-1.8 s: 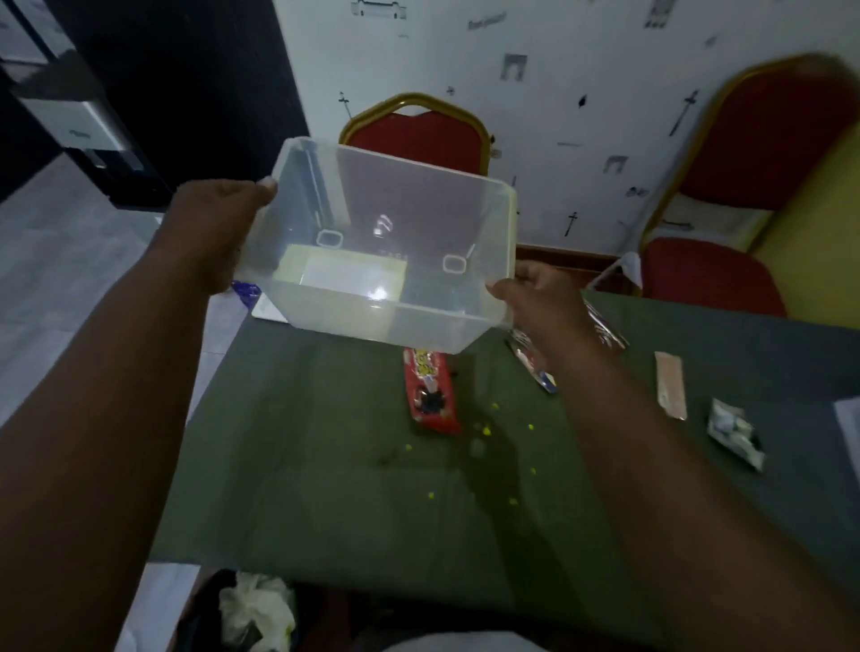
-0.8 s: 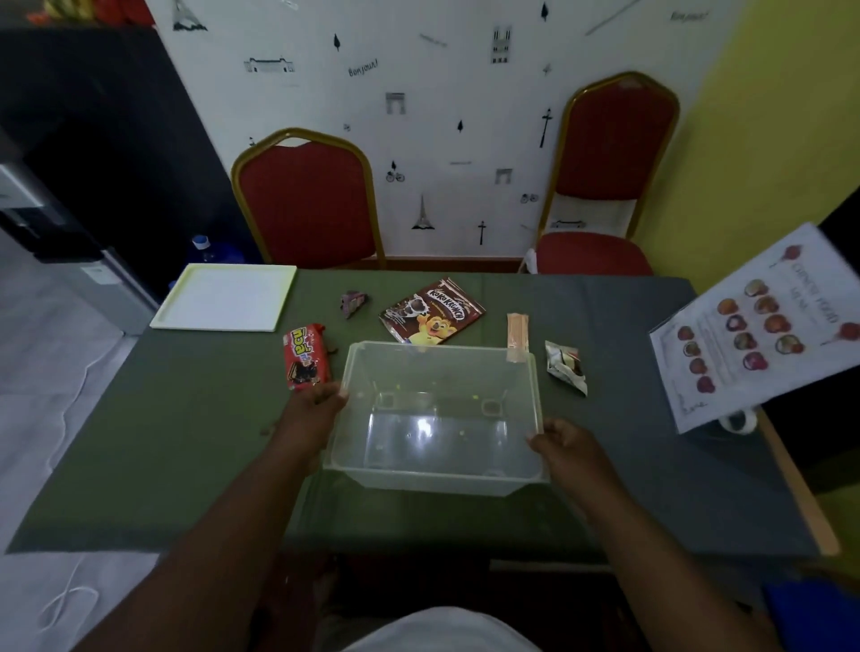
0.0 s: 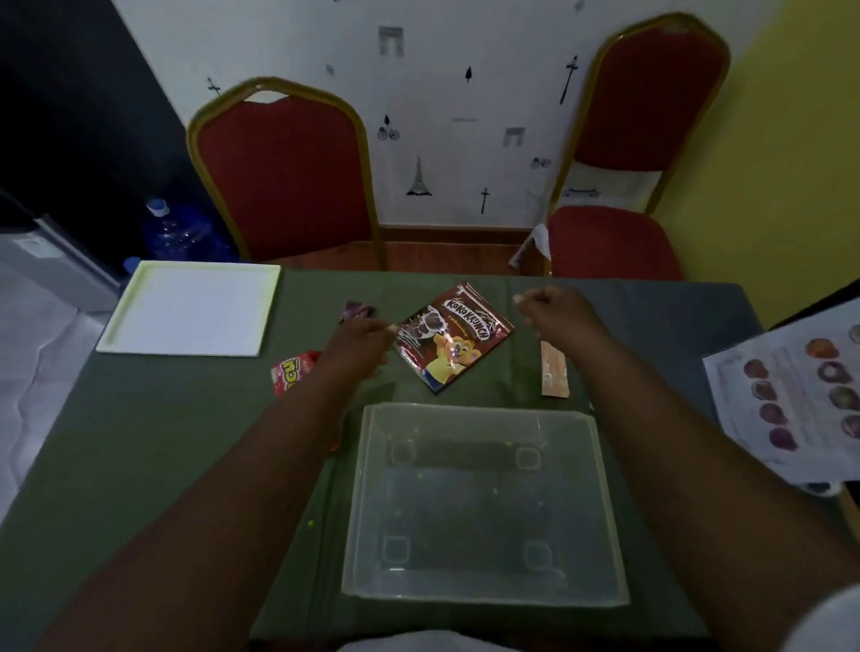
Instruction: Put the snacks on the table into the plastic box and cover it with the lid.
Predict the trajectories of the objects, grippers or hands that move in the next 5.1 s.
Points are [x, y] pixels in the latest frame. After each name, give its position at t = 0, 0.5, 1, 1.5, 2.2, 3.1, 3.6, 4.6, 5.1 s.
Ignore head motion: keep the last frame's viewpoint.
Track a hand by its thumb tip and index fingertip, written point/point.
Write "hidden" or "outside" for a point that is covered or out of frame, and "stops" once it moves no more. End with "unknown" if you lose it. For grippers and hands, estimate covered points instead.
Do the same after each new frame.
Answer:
brown Koko Krunch cereal bag: [453, 336] [447, 344] [460, 316] [476, 467] [459, 494] [453, 503] stops
long tan snack sachet: [554, 370] [554, 370] [554, 370] [554, 370] [554, 370] [551, 364] [575, 333] [473, 478] [474, 485]
small white snack packet: [609, 402] [609, 402] [609, 402] [609, 402] [609, 402] [607, 393] [641, 384] [551, 446] [505, 477]
left hand: [393, 329]/[394, 333] [401, 341]/[408, 350] [392, 294]/[399, 290] [436, 474]/[430, 447] [476, 466]/[447, 432] [570, 374]/[540, 356] [578, 342]/[561, 336] [473, 493]/[475, 490] [482, 502]/[480, 466]
right hand: [512, 296]/[514, 308] [483, 319]/[489, 321] [516, 309]/[524, 266] [545, 486]/[538, 467] [501, 511]/[498, 477] [611, 398]/[621, 408] [637, 391]/[648, 390] [527, 476]/[519, 470] [526, 489]/[518, 469]

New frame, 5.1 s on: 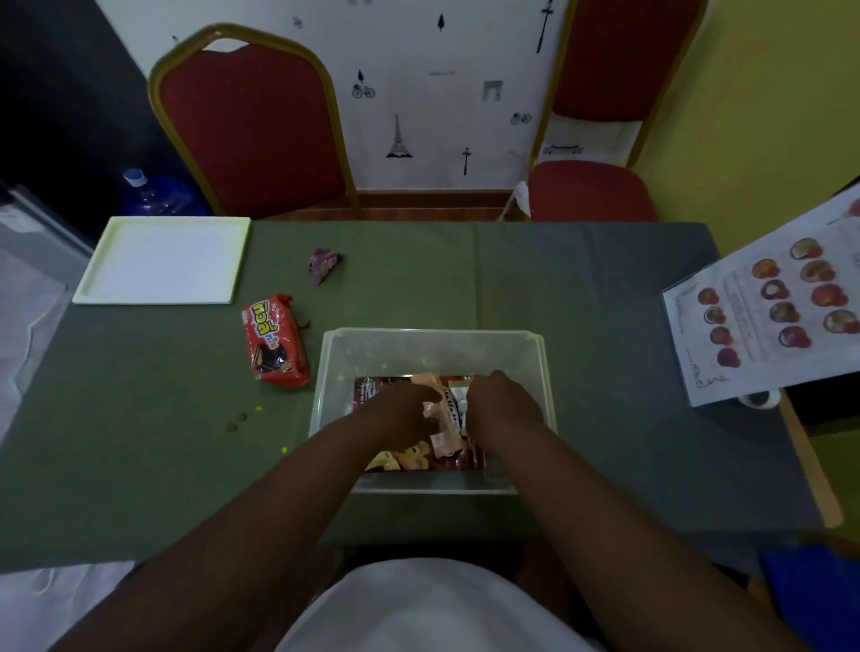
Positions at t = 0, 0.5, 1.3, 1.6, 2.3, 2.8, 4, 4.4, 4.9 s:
white box lid with yellow rim: [164, 259] [164, 259] [164, 259] [164, 259] [164, 259] [164, 259] [164, 259] [184, 269] [170, 249]
red cookie packet: [274, 341] [274, 341] [270, 333] [249, 302] [415, 424] [400, 424] [394, 419] stops
small purple snack packet: [324, 263] [324, 263] [321, 268] [346, 237] [472, 428] [452, 460] hidden hidden hidden
left hand: [440, 422]/[440, 393] [264, 287]/[258, 284] [283, 324]/[230, 300] [265, 301]/[194, 253] [437, 414]/[402, 352] [414, 428]/[385, 366] [63, 227]/[57, 235] [99, 235]/[81, 239] [71, 216]/[70, 231]
right hand: [482, 409]/[477, 394] [354, 264]/[371, 279] [312, 248]/[331, 259] [352, 235]/[348, 227] [468, 433]/[459, 426] [466, 464]/[461, 448] [176, 220]/[184, 228] [198, 228]/[234, 242] [193, 216]/[234, 222]

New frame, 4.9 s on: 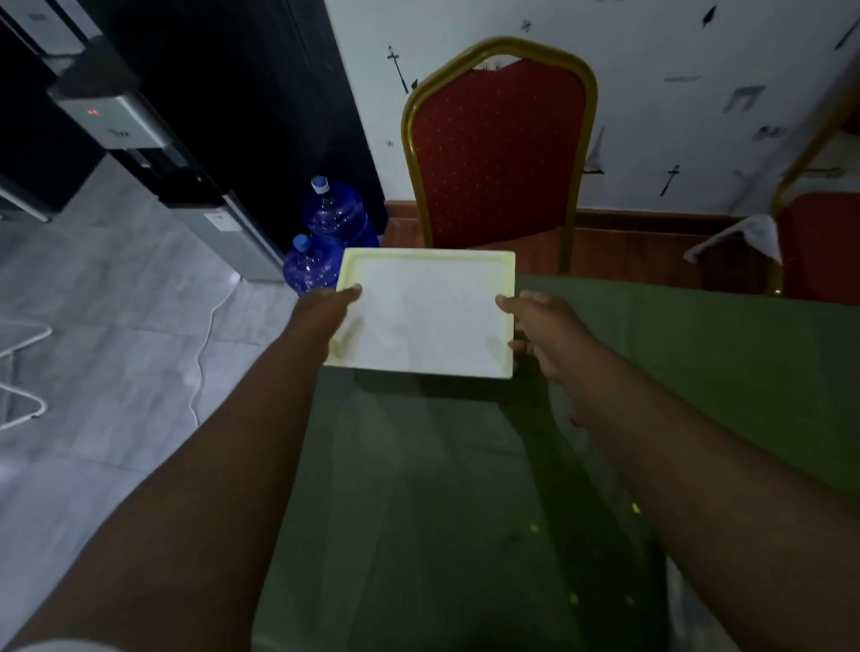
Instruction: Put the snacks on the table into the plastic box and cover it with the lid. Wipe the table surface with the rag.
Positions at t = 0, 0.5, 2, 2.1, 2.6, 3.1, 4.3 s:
clear plastic box: [692, 618] [692, 618] [797, 610] [699, 531] [437, 347] [411, 331] hidden
white box lid with yellow rim: [423, 312] [769, 421] outside [824, 552] [440, 286] [405, 276] hidden
left hand: [360, 285]/[346, 295] [572, 369]/[564, 363] [691, 615]/[670, 541] [588, 527]/[578, 469] [342, 277]/[326, 260] [329, 267]/[313, 256] outside
right hand: [497, 298]/[520, 298] outside outside outside [570, 293]/[575, 267] [502, 285]/[512, 266] outside

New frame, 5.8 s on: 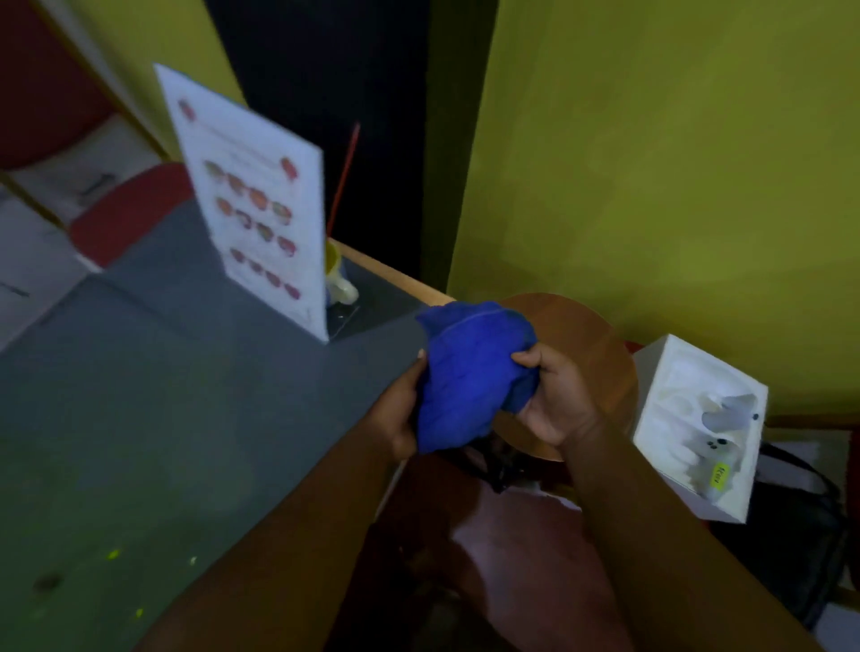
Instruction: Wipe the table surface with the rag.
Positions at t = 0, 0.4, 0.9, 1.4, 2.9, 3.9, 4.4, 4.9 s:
blue rag: [470, 372] [283, 440] [251, 480] [255, 474] outside outside outside outside
left hand: [433, 354]/[458, 363] [240, 431]/[252, 414] [215, 450]/[207, 406] outside outside outside outside outside
right hand: [511, 358]/[479, 336] [334, 426]/[337, 421] [310, 480]/[336, 510] [240, 479]/[249, 438] outside outside outside outside

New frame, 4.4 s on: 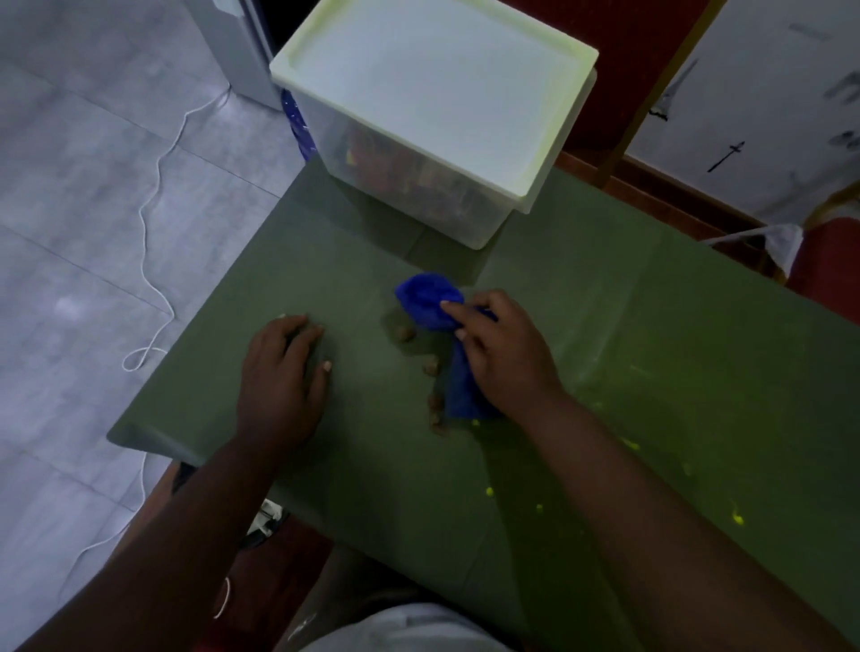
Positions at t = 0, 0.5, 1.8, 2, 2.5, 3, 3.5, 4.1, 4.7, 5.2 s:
blue rag: [450, 336] [419, 351] [436, 322] [397, 313] [411, 337] [380, 385] [361, 382] [378, 356] stops
black-lined trash bin: [262, 522] [262, 522] [262, 522] [262, 522] [262, 522] [262, 522] [262, 522] [262, 522] [262, 522] [208, 502]
left hand: [324, 362]/[312, 330] [318, 376]/[306, 344] [285, 446]/[264, 418] [284, 448]/[264, 420] [283, 448]/[264, 420] [279, 448]/[260, 422] [275, 458]/[260, 429] [93, 600]/[48, 575] [139, 564]/[125, 561] [190, 523]/[200, 526]
right hand: [464, 332]/[448, 305] [405, 344]/[382, 321] [430, 316]/[419, 291] [383, 314]/[360, 302] [405, 337]/[380, 319] [373, 392]/[366, 364] [338, 383]/[342, 346] [178, 496]/[174, 445] [202, 490]/[214, 469] [251, 453]/[261, 437]

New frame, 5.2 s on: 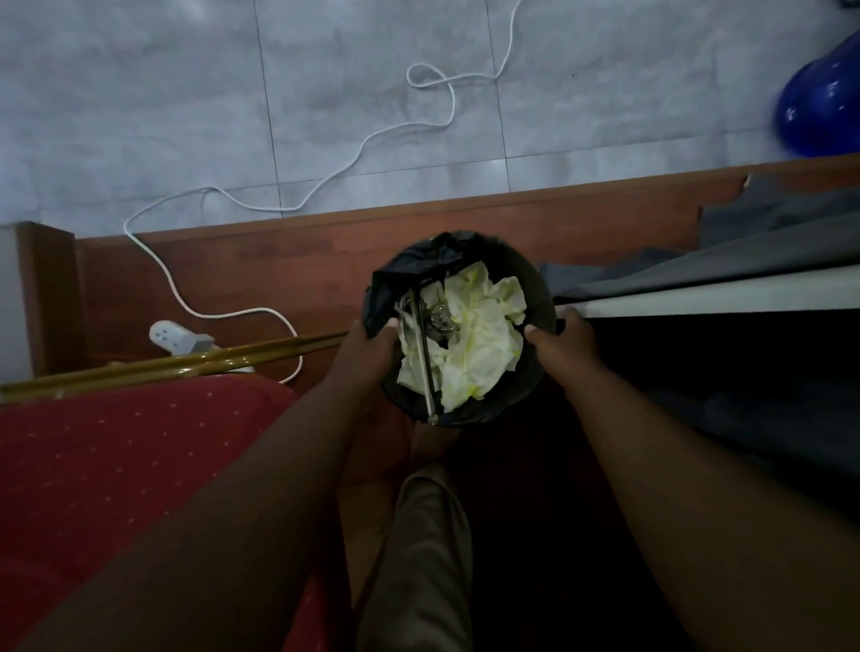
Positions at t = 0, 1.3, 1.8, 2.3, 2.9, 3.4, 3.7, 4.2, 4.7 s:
black-lined trash bin: [460, 329] hidden outside outside outside outside outside outside outside

